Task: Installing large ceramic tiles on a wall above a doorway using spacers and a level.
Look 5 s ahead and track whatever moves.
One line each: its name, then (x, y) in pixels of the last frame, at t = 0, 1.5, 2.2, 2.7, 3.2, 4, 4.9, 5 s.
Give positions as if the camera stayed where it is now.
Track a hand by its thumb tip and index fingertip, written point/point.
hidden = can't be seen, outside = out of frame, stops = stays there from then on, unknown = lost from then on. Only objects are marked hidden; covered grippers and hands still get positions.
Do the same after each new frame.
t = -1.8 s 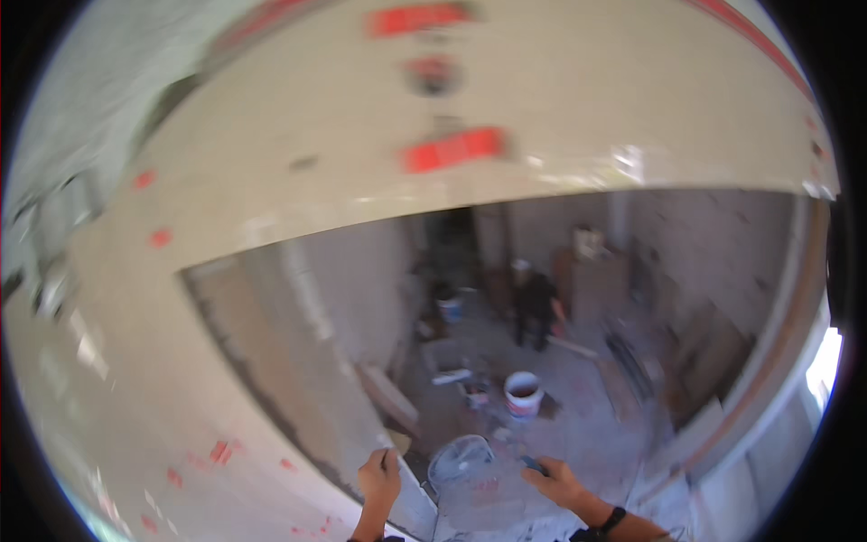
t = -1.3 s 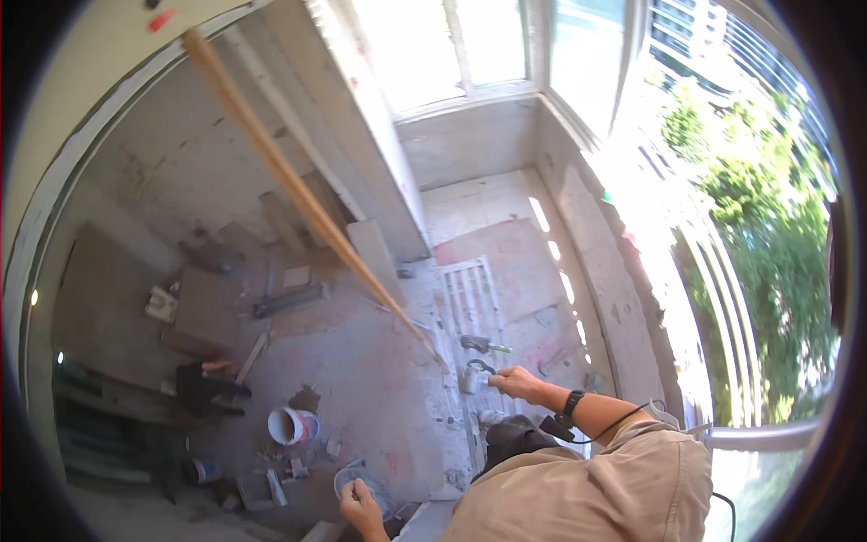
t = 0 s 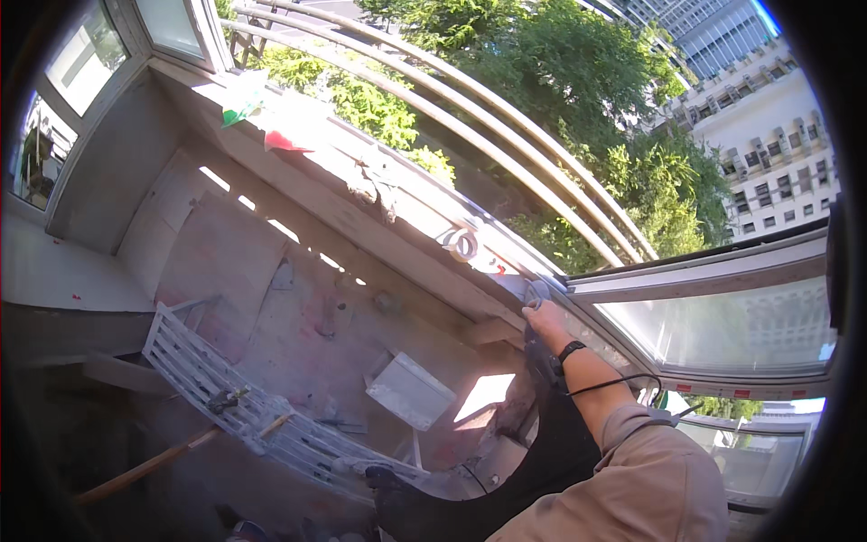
blue plastic hook wrench: (534, 294) outside hidden hidden hidden hidden hidden hidden
right hand: (527, 306)/(531, 304) outside unknown

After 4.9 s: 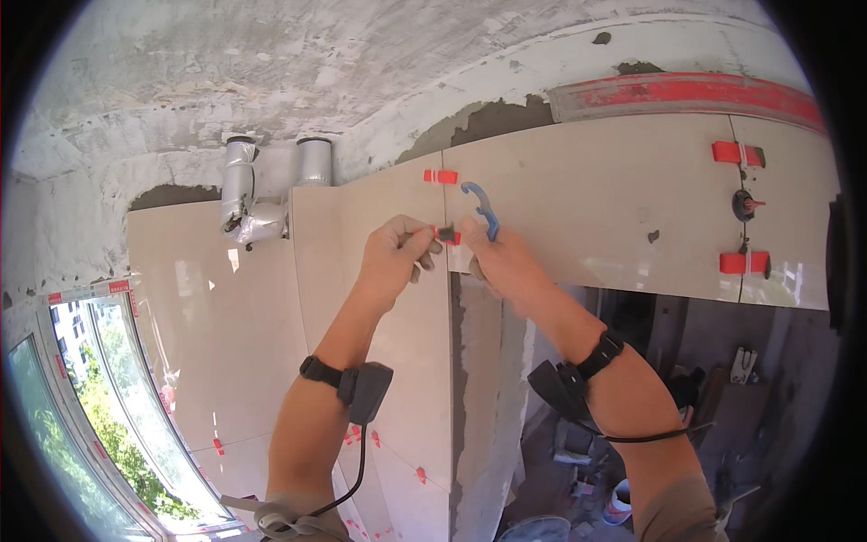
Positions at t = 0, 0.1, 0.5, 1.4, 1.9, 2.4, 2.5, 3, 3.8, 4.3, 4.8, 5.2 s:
blue plastic hook wrench: (486, 213) (506, 215) (639, 306) (480, 187) (452, 156) (446, 163) (448, 163) (460, 153) (484, 135) (492, 153) (508, 173) (500, 190)
black screw tile leveler with red stem: (444, 234) (430, 215) (431, 210) (444, 206) hidden hidden hidden hidden (435, 204) (438, 204) stops
left hand: (426, 227)/(428, 229) (417, 214)/(419, 216) (416, 205)/(415, 209) (424, 210)/(426, 202) (464, 186)/(462, 180) (466, 188)/(464, 183) (467, 188)/(465, 183) (448, 181)/(446, 175) (416, 197)/(417, 200) (422, 201)/(419, 197) (432, 199)/(424, 196) (434, 198)/(427, 200)
right hand: (461, 231)/(466, 255) (475, 231)/(478, 246) (597, 329)/(591, 312) (483, 221)/(489, 211) (465, 188)/(472, 179) (461, 197)/(459, 181) (463, 195)/(458, 176) (438, 213)/(444, 182) (482, 175)/(484, 174) (493, 182)/(502, 188) (508, 196)/(514, 199) (501, 208)/(515, 215)

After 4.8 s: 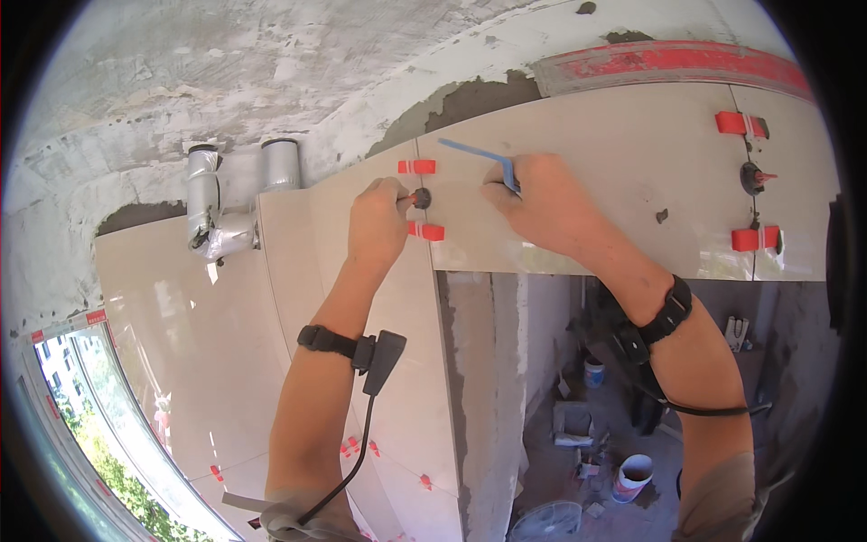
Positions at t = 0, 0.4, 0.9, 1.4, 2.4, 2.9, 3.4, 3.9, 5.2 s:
blue plastic hook wrench: (490, 157) (483, 177) (467, 181) (440, 175) (531, 97) (574, 125) (569, 157) (398, 177) (397, 171)
right hand: (493, 183)/(499, 186) (486, 197)/(501, 203) (475, 203)/(492, 208) (450, 198)/(460, 194) (486, 111)/(508, 168) (528, 140)/(543, 196) (534, 170)/(543, 212) (423, 202)/(425, 191) (422, 187)/(426, 175)

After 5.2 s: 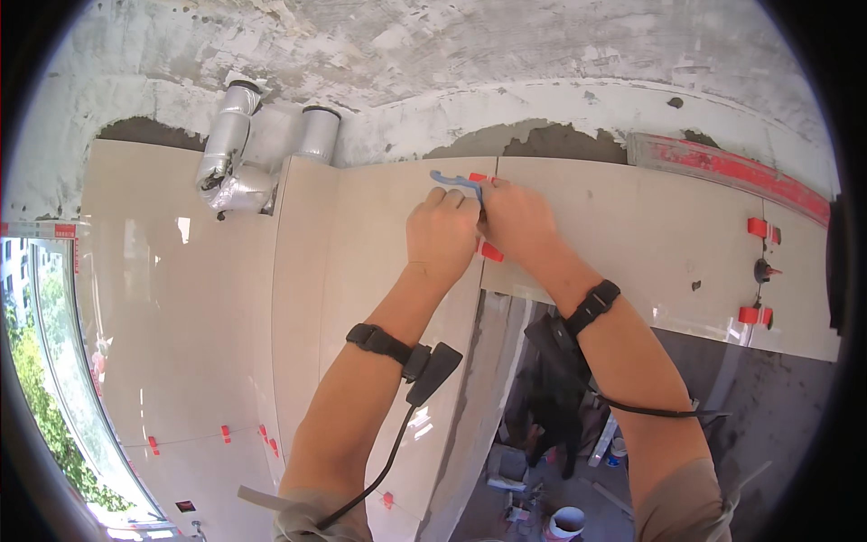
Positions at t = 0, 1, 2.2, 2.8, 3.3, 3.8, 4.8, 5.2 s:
blue plastic hook wrench: (465, 183) (511, 181) (499, 219) (497, 220) (493, 221) (488, 222) (641, 471) (648, 486)
left hand: (466, 214)/(470, 214) (474, 213)/(475, 211) (482, 211)/(476, 210) (479, 208)/(474, 208) (481, 204)/(475, 202) (477, 203)/(469, 199) (475, 158)/(481, 157) (474, 154)/(477, 152)
right hand: (485, 207)/(491, 197) (513, 209)/(535, 203) (501, 226)/(517, 232) (512, 262)/(513, 259) (495, 230)/(480, 250) (477, 237)/(475, 245) (634, 490)/(632, 496) (646, 498)/(637, 514)

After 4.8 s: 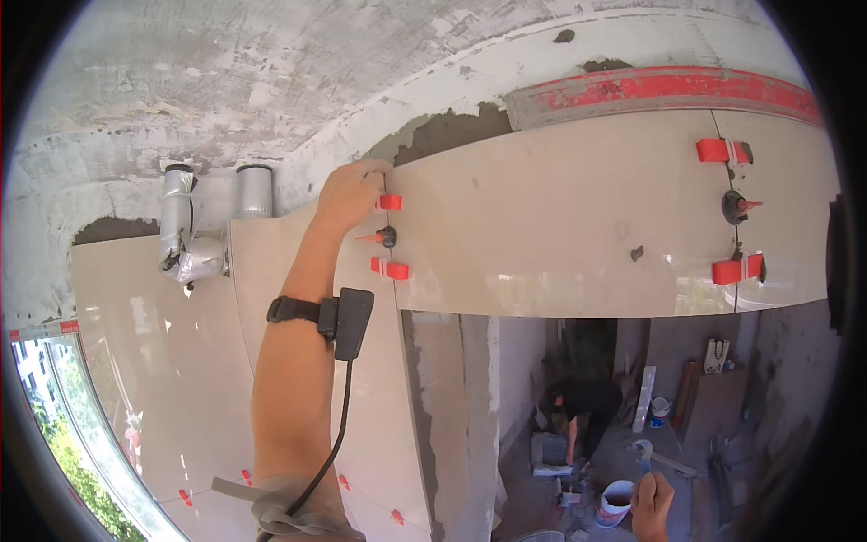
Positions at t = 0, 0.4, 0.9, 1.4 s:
blue plastic hook wrench: (646, 458) (661, 471) (689, 470) (510, 471)
left hand: (375, 175)/(388, 169) (375, 170)/(385, 166) (371, 172)/(374, 162) (416, 309)/(397, 285)
right hand: (640, 481)/(639, 487) (659, 485)/(651, 504) (685, 487)/(688, 473) (490, 436)/(512, 422)

